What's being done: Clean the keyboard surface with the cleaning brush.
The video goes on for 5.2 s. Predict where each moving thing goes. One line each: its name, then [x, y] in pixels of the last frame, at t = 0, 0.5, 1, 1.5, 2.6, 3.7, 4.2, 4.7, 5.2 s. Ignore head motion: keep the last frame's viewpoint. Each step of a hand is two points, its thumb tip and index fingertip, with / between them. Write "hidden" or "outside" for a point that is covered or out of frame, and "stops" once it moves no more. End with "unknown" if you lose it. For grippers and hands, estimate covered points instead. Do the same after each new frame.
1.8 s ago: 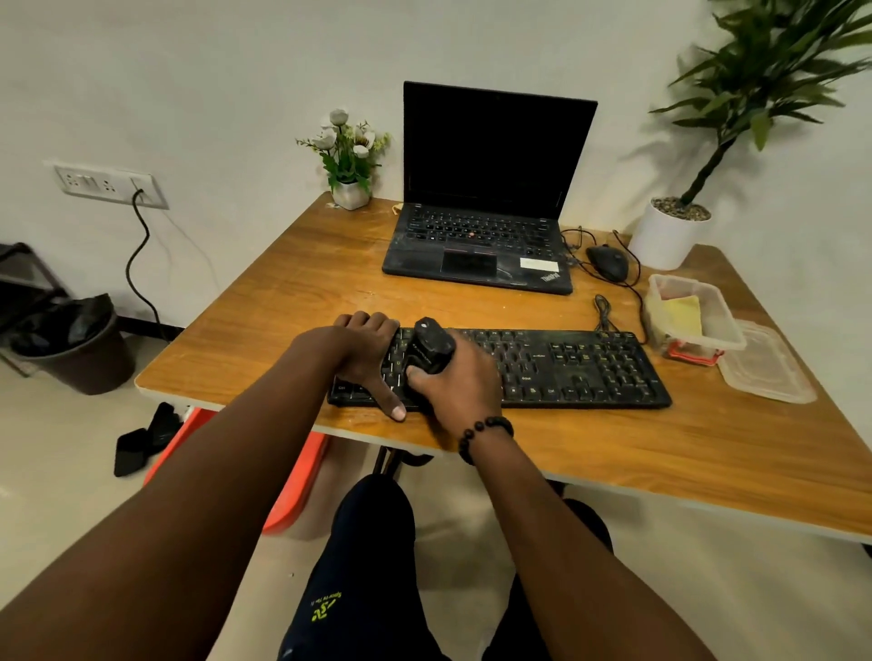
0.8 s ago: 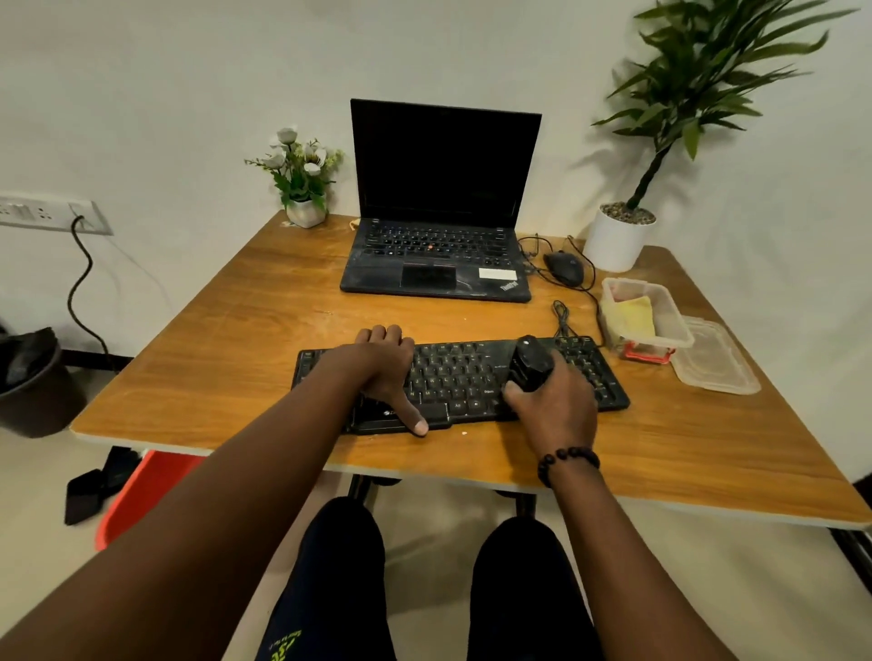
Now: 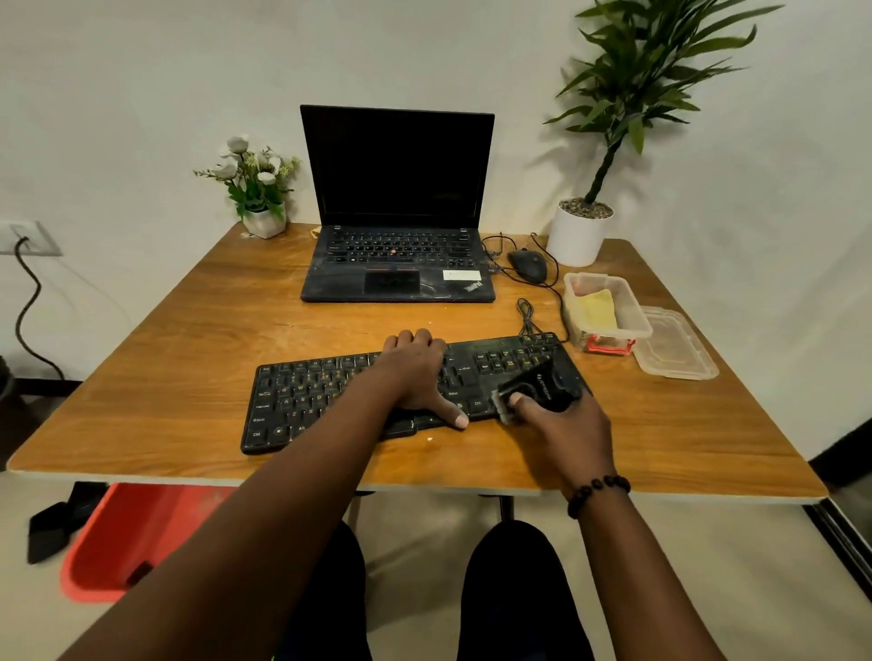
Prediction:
black cleaning brush: [534, 391] [592, 359] [526, 317] [484, 373] [458, 435] [348, 446] [304, 442] [311, 395] [263, 423]
left hand: [466, 425]/[440, 343] [457, 435]/[443, 349] [455, 431]/[443, 344] [455, 432]/[439, 343] [406, 449]/[396, 337] [309, 471]/[301, 349] [261, 465]/[252, 344] [254, 469]/[249, 348] [253, 470]/[248, 352]
right hand: [516, 397]/[540, 379] [568, 374]/[592, 360] [510, 336]/[527, 313] [471, 397]/[479, 369] [423, 435]/[458, 423] [317, 461]/[348, 450] [272, 458]/[302, 438] [276, 405]/[299, 393] [242, 455]/[248, 409]

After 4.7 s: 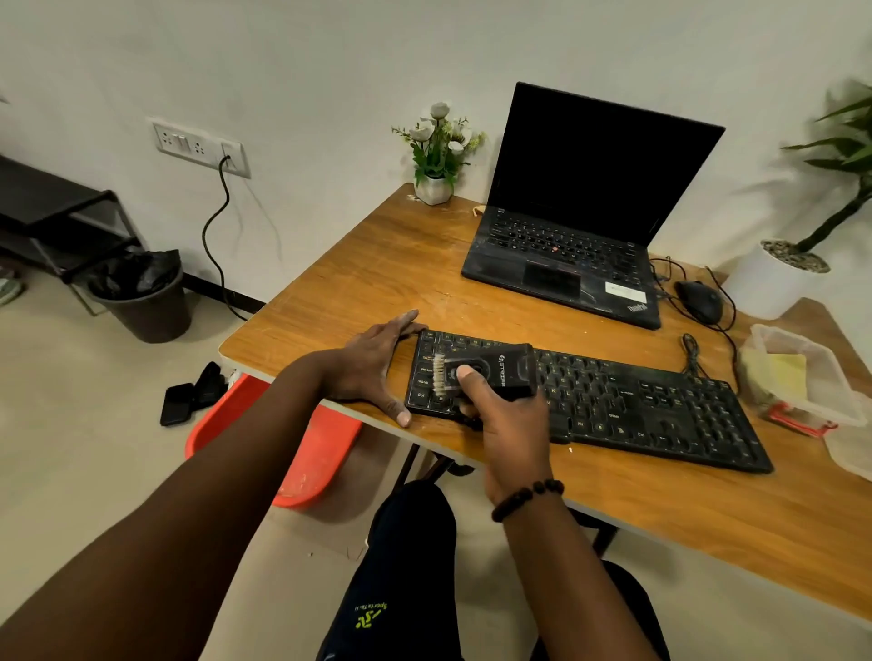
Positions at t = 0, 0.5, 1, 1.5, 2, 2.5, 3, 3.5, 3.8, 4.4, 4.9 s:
black cleaning brush: [488, 372] [441, 385] [428, 319] [453, 298] [538, 320] [609, 327] [729, 352] [712, 400] [643, 423] [698, 465] [747, 472]
left hand: [413, 424]/[417, 307] [413, 425]/[416, 311] [411, 422]/[413, 315] [407, 416]/[412, 309] [401, 423]/[426, 320] [528, 438]/[544, 337] [533, 438]/[541, 338] [535, 445]/[545, 346] [536, 446]/[544, 346] [615, 446]/[600, 355] [692, 497]/[701, 414]
right hand: [456, 372]/[473, 366] [417, 409]/[429, 368] [425, 345]/[428, 323] [439, 319]/[452, 297] [521, 335]/[538, 318] [590, 342]/[611, 321] [707, 368]/[733, 351] [687, 414]/[716, 400] [619, 433]/[646, 408] [685, 452]/[684, 453] [757, 469]/[733, 467]

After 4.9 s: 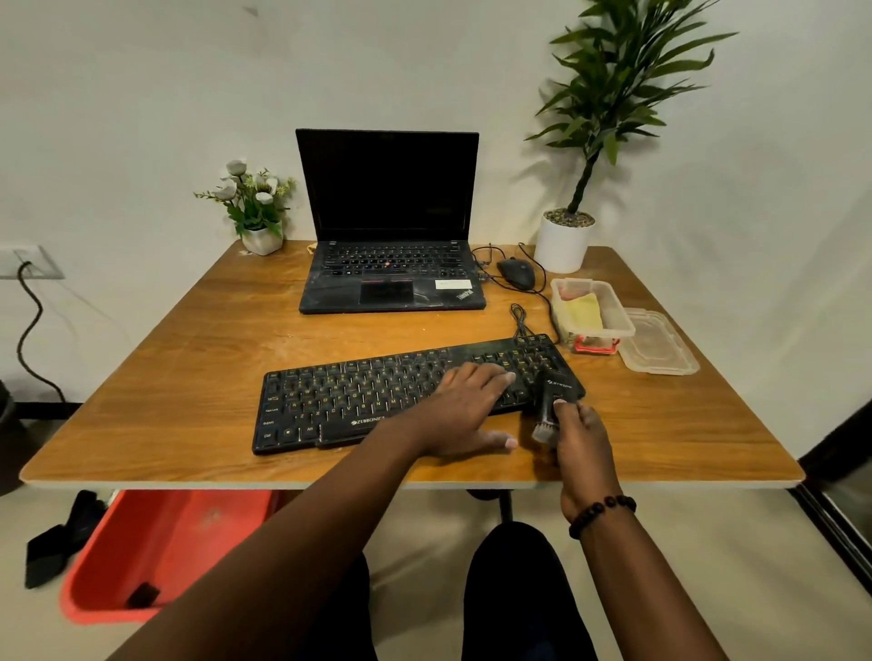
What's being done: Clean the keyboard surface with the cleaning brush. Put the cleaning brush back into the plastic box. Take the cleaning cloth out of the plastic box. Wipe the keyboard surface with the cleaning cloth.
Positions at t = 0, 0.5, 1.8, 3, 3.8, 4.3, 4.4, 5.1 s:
black cleaning brush: [555, 403] [581, 397] [609, 418] [616, 411] stops
yellow cleaning cloth: [582, 312] [582, 312] [582, 312] [575, 295] [577, 342] [542, 358] [539, 350] [530, 359]
left hand: [518, 440]/[514, 368] [531, 443]/[527, 374] [527, 412]/[509, 374] [547, 350]/[516, 331] [517, 371]/[488, 343] [509, 416]/[466, 344] [498, 422]/[464, 340] [486, 419]/[465, 339]
right hand: [558, 398]/[545, 403] [590, 390]/[581, 400] [632, 400]/[650, 396] [564, 314]/[602, 301] [574, 344]/[591, 326] [501, 368]/[512, 341] [503, 359]/[512, 330] [514, 367]/[503, 328]

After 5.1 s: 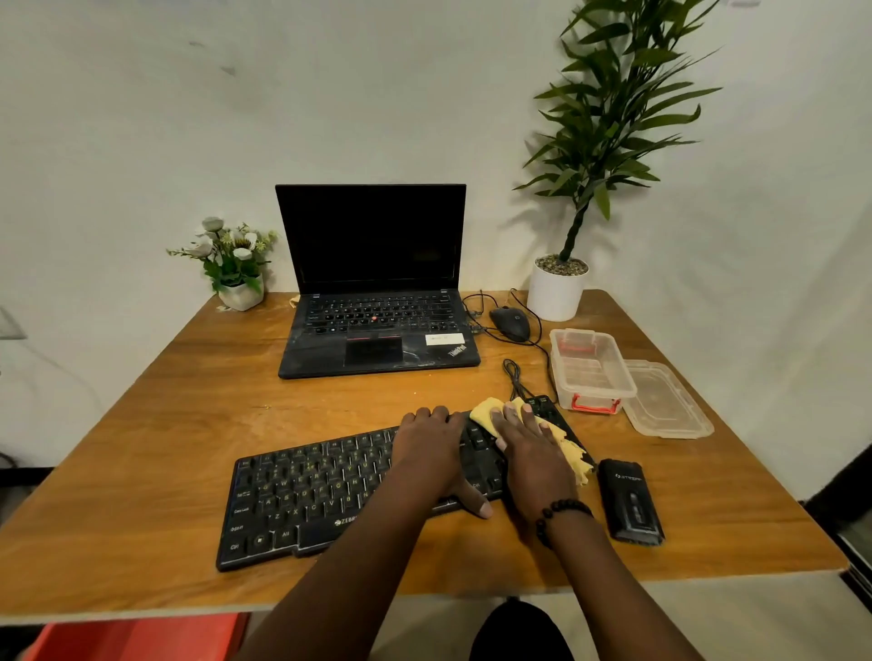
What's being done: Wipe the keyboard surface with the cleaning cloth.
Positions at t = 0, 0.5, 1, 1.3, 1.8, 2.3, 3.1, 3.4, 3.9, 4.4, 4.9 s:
yellow cleaning cloth: [531, 431] [518, 408] [559, 384] [538, 430] [554, 432] [485, 453] [502, 441] [491, 431] [512, 409] [483, 415] [486, 425]
left hand: [487, 507]/[460, 409] [485, 506]/[458, 414] [486, 504]/[459, 410] [484, 500]/[455, 408] [491, 509]/[462, 411] [476, 507]/[441, 416] [478, 506]/[442, 405] [477, 512]/[439, 410] [482, 518]/[446, 413] [484, 511]/[442, 410] [480, 513]/[434, 411]
right hand: [514, 441]/[500, 396] [504, 408]/[504, 384] [575, 399]/[573, 379] [528, 433]/[515, 395] [579, 418]/[565, 400] [494, 456]/[472, 437] [506, 456]/[488, 415] [505, 455]/[511, 421] [527, 412]/[522, 393] [509, 420]/[483, 400] [463, 430]/[449, 409]

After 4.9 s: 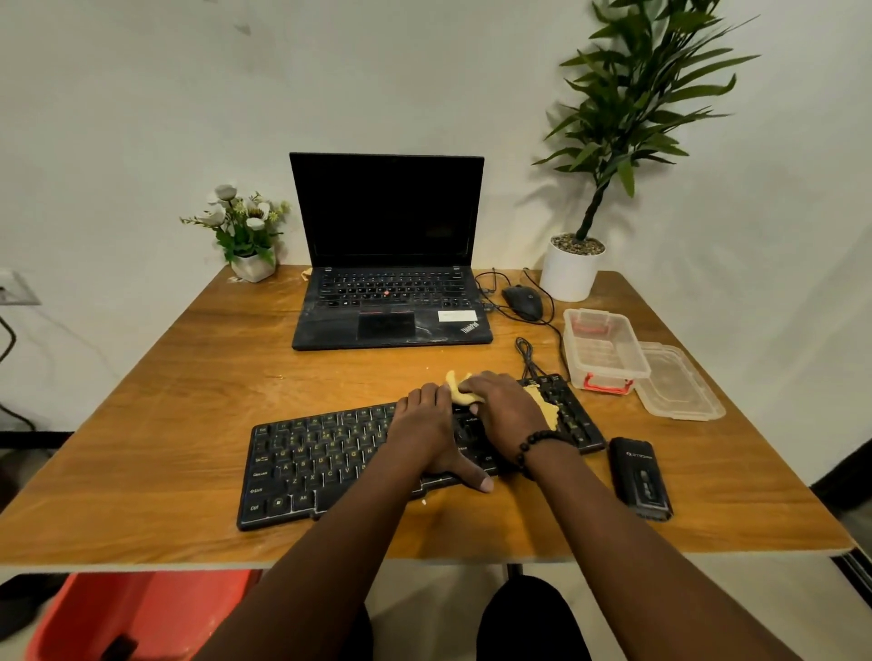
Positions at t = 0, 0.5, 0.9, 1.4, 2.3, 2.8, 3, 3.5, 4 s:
yellow cleaning cloth: [497, 397] [472, 399] [475, 428] [523, 388] [444, 467] [479, 389] [464, 444] [433, 411] [461, 415]
left hand: [490, 482]/[445, 382] [436, 491]/[399, 391] [437, 486]/[402, 390] [409, 500]/[373, 383] [400, 493]/[373, 391] [375, 511]/[345, 396] [373, 511]/[346, 398] [352, 519]/[336, 388] [316, 521]/[301, 392]
right hand: [474, 401]/[460, 380] [447, 407]/[425, 371] [446, 459]/[419, 399] [525, 393]/[528, 366] [403, 478]/[387, 423] [489, 409]/[488, 376] [435, 447]/[419, 395] [456, 404]/[452, 377] [430, 409]/[425, 374]

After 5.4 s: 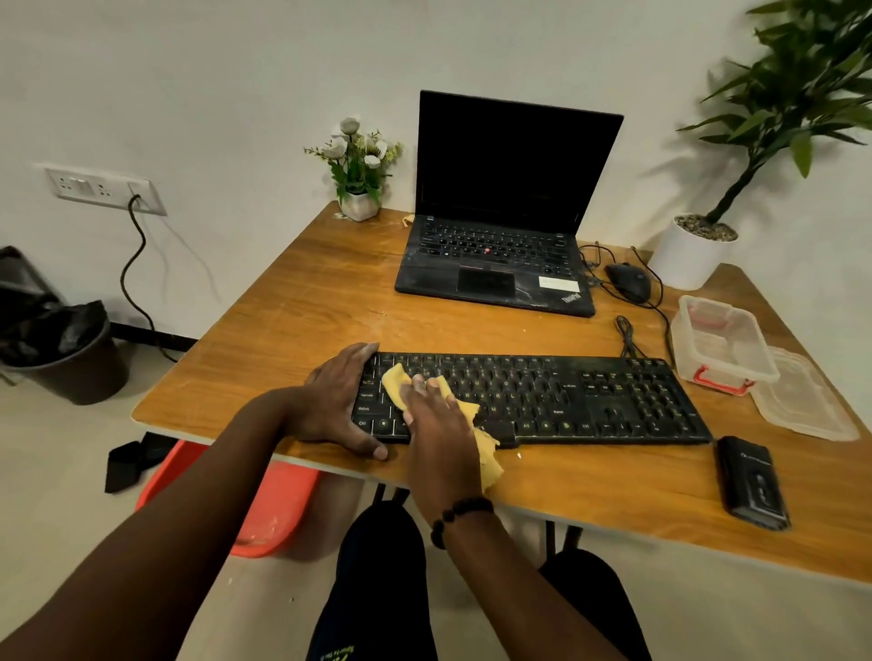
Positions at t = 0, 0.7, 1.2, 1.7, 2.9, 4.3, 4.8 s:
yellow cleaning cloth: [447, 417] [509, 386] [399, 419] [415, 356] [401, 418] [497, 430] [511, 440]
left hand: [386, 453]/[378, 339] [365, 452]/[364, 337] [356, 456]/[350, 340] [364, 453]/[359, 339] [365, 458]/[362, 352] [362, 460]/[360, 352] [384, 459]/[363, 346]
right hand: [422, 418]/[408, 371] [481, 375]/[477, 342] [354, 438]/[356, 374] [440, 350]/[427, 328] [388, 443]/[343, 416] [507, 476]/[482, 429] [515, 515]/[503, 457]

